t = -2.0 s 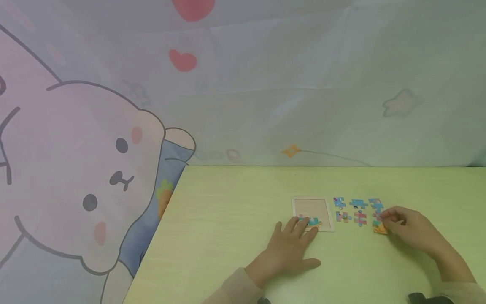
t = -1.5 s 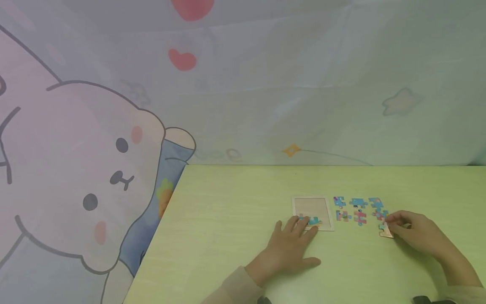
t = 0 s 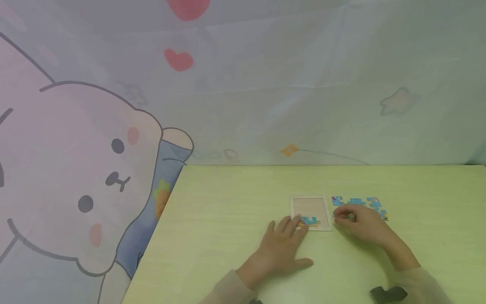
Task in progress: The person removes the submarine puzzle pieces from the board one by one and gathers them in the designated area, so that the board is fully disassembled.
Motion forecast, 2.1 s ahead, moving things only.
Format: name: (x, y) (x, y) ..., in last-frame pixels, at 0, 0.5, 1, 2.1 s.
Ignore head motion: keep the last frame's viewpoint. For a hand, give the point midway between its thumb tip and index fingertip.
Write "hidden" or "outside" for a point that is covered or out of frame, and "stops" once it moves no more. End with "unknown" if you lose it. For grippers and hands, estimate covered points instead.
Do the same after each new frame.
right hand: (327, 213) (309, 215) (308, 217) unknown

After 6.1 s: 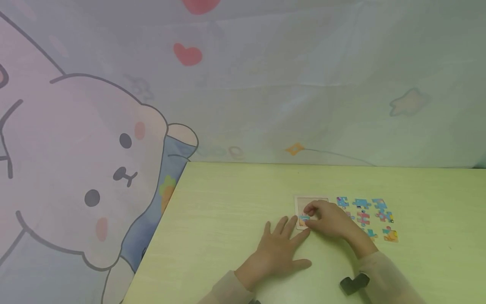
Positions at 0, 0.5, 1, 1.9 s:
blue and orange corner puzzle piece: (304, 220) (307, 220) (328, 222) hidden
right hand: (299, 213) (304, 211) (324, 212) unknown

